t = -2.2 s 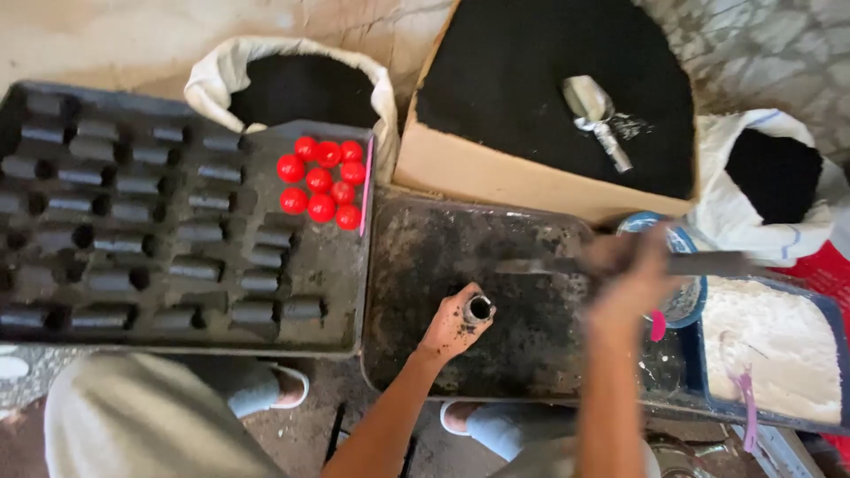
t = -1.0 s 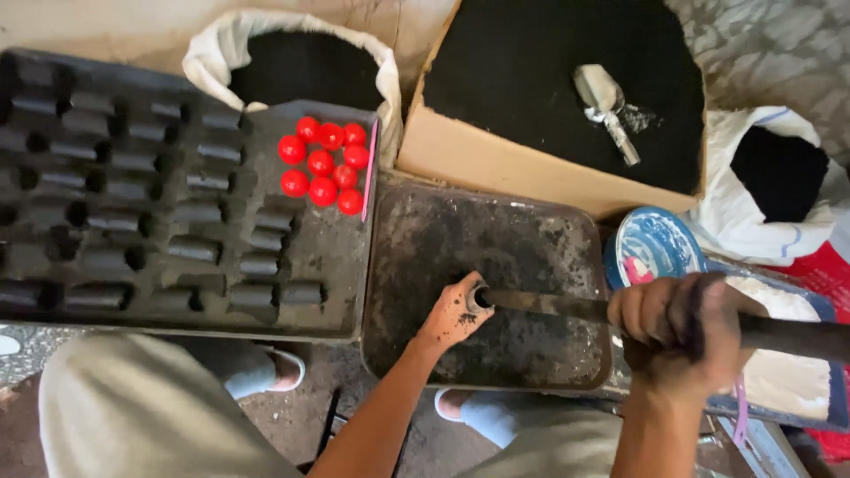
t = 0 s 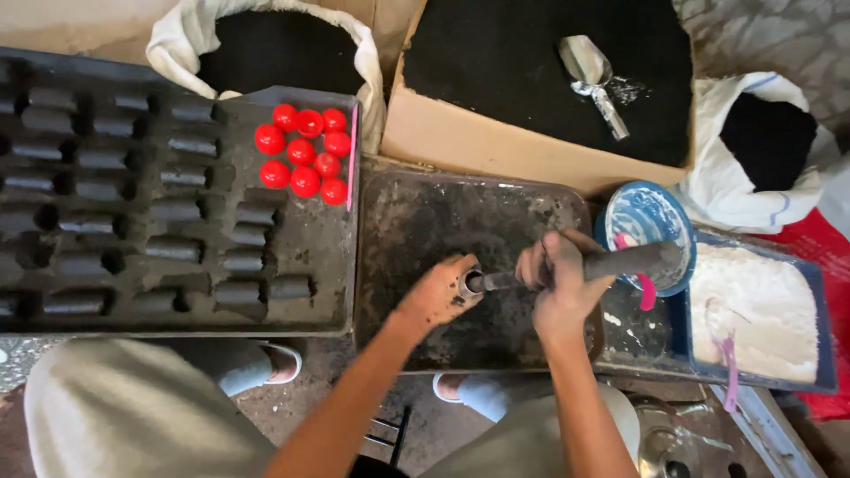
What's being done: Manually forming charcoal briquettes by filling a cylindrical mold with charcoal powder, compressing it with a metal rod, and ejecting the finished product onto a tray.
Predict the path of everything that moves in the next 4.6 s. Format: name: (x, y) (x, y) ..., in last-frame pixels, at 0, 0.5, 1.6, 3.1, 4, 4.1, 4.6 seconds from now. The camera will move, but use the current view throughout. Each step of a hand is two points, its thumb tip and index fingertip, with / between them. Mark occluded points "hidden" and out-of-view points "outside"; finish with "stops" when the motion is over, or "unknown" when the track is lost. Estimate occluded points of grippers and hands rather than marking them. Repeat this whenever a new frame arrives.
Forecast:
long flat metal rod: (574, 270) (566, 270) (546, 255) (522, 247) (559, 252) (550, 260) (564, 251)
left hand: (483, 295)/(479, 271) (478, 323)/(477, 261) (491, 278)/(479, 286) (491, 287)/(476, 266) (493, 291)/(480, 289) (497, 292)/(482, 292) (477, 306)/(481, 263)
right hand: (546, 230)/(555, 275) (536, 231)/(551, 277) (499, 228)/(523, 279) (475, 235)/(493, 260) (514, 246)/(532, 268) (501, 254)/(517, 265) (528, 228)/(563, 261)

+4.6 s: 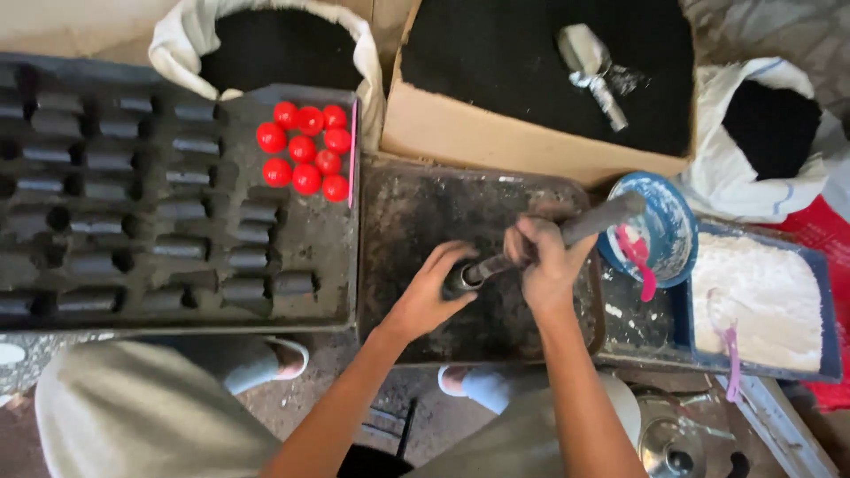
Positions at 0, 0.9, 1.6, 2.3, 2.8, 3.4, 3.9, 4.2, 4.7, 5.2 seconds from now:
long flat metal rod: (551, 239) (567, 250) (559, 244) (557, 243) (544, 266) (531, 259) (546, 244) (529, 233) (515, 235) (524, 235)
left hand: (472, 296)/(475, 253) (447, 256)/(437, 243) (451, 246)/(440, 242) (448, 258)/(446, 239) (487, 282)/(484, 279) (483, 280)/(475, 274) (487, 288)/(477, 282) (482, 285)/(468, 290) (482, 279)/(475, 269) (486, 280)/(467, 284)
right hand: (515, 216)/(551, 249) (530, 219)/(553, 261) (529, 214)/(549, 245) (531, 214)/(535, 218) (500, 242)/(520, 274) (491, 237)/(518, 273) (510, 223)/(522, 241) (485, 225)/(504, 242) (470, 224)/(503, 249) (478, 224)/(498, 237)

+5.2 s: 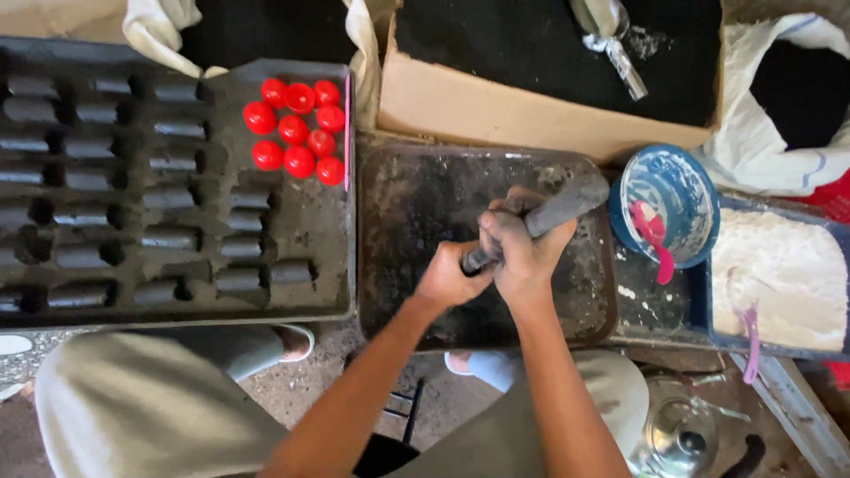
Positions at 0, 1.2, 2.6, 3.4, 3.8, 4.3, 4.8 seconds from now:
cylindrical metal mold tube: (470, 263) (461, 256) (461, 269) (453, 274) (454, 284) (463, 291) (407, 238)
long flat metal rod: (534, 224) (497, 251) (515, 279) (492, 278) (515, 367) (509, 407) (479, 356)
left hand: (492, 267)/(472, 272) (484, 282)/(470, 278) (479, 270)/(469, 278) (473, 291)/(461, 252) (427, 274)/(477, 290) (464, 280)/(435, 275) (390, 212)/(383, 205)
right hand: (482, 213)/(505, 227) (448, 231)/(476, 268) (466, 251)/(499, 299) (446, 256)/(467, 292) (481, 364)/(492, 299) (547, 438)/(522, 413) (518, 424)/(501, 393)

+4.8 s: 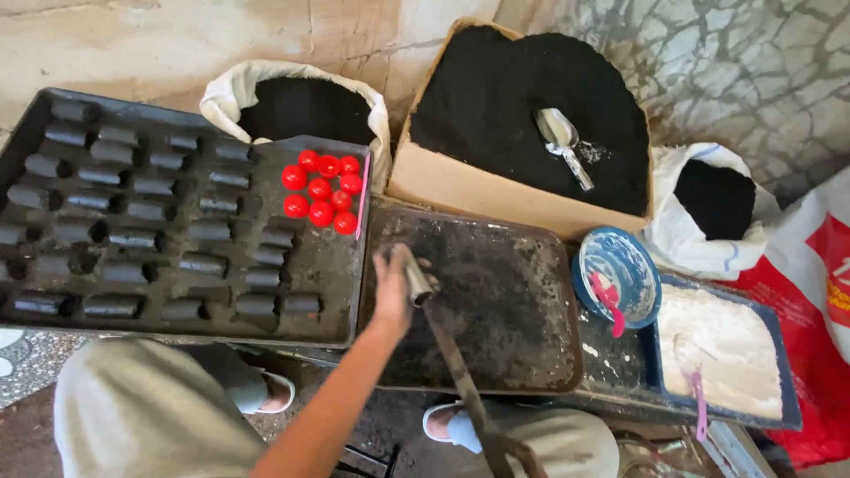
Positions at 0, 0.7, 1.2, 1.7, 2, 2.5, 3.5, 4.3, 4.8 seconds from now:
cylindrical metal mold tube: (412, 275) (365, 257) (353, 268) (348, 277) (347, 283) (349, 280) (417, 313) (466, 298) (468, 299)
long flat metal rod: (465, 385) (397, 345) (384, 351) (382, 361) (382, 363) (382, 358) (434, 355) (472, 307) (472, 306)
left hand: (403, 250)/(396, 247) (355, 217)/(369, 238) (345, 234)/(335, 242) (343, 248)/(339, 253) (341, 254)/(341, 260) (336, 252)/(336, 261) (404, 292)/(409, 290) (465, 316)/(454, 296) (427, 351)/(430, 335)
right hand: (497, 447)/(483, 421) (403, 375)/(408, 365) (393, 379)/(390, 384) (389, 392)/(392, 385) (390, 396)/(397, 385) (387, 387)/(395, 386) (436, 383)/(450, 378) (477, 336)/(495, 326) (373, 267)/(383, 247)

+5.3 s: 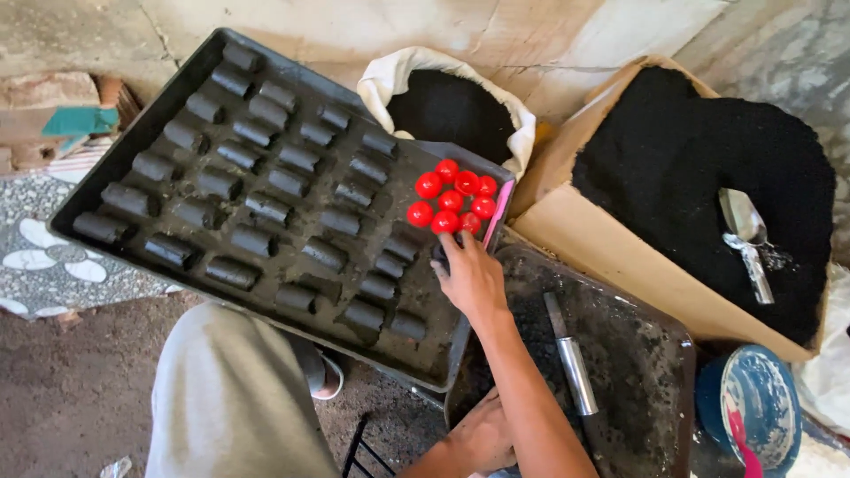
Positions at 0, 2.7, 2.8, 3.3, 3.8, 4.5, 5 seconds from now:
black cylindrical charcoal briquette: (440, 255) (422, 302) stops
left hand: (531, 434)/(545, 418) (536, 448)/(543, 427) (535, 446)/(545, 426) (553, 455)/(572, 440) (558, 425)/(569, 388) (596, 429)/(599, 374) (587, 416)/(596, 378)
right hand: (436, 269)/(444, 241) (490, 337)/(492, 309) (533, 362)/(535, 335) (623, 443)/(630, 427) (611, 438)/(620, 426) (663, 434)/(685, 429) outside/(756, 472)

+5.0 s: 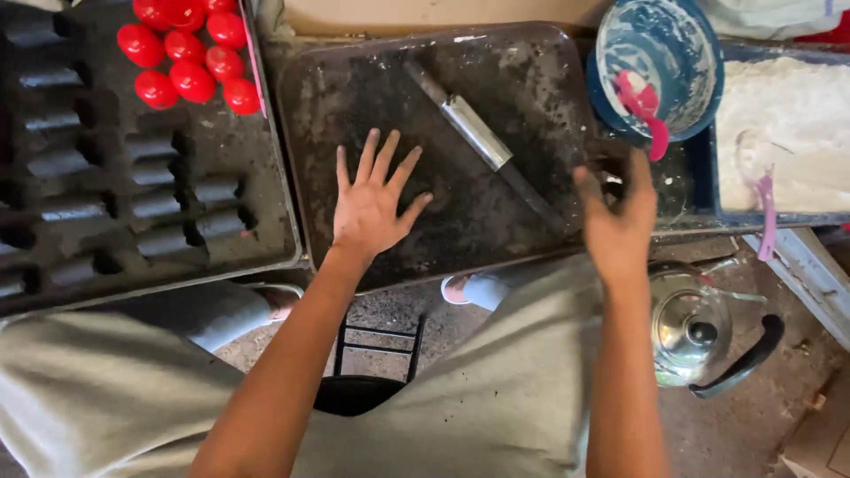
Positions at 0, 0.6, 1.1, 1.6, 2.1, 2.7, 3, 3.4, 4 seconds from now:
cylindrical metal mold tube: (475, 131) (475, 131) (475, 131) (463, 138) (367, 62) (316, 149) (305, 155) (299, 155) (308, 151)
long flat metal rod: (486, 146) (486, 146) (486, 146) (499, 174) (516, 168) (509, 144) stops
left hand: (428, 195)/(417, 149) (418, 202)/(416, 157) (424, 175)/(431, 131) (464, 133)/(475, 127) (343, 67)/(370, 27) (306, 156)/(275, 119) (280, 161)/(247, 123) (271, 163)/(240, 127) (281, 160)/(251, 121)
right hand: (577, 163)/(594, 139) (486, 176)/(507, 158) (492, 200)/(527, 175) (511, 185)/(526, 176) (560, 209)/(576, 204) (410, 193)/(447, 153) (322, 224)/(328, 144) (332, 217)/(327, 195) (340, 223)/(338, 207)

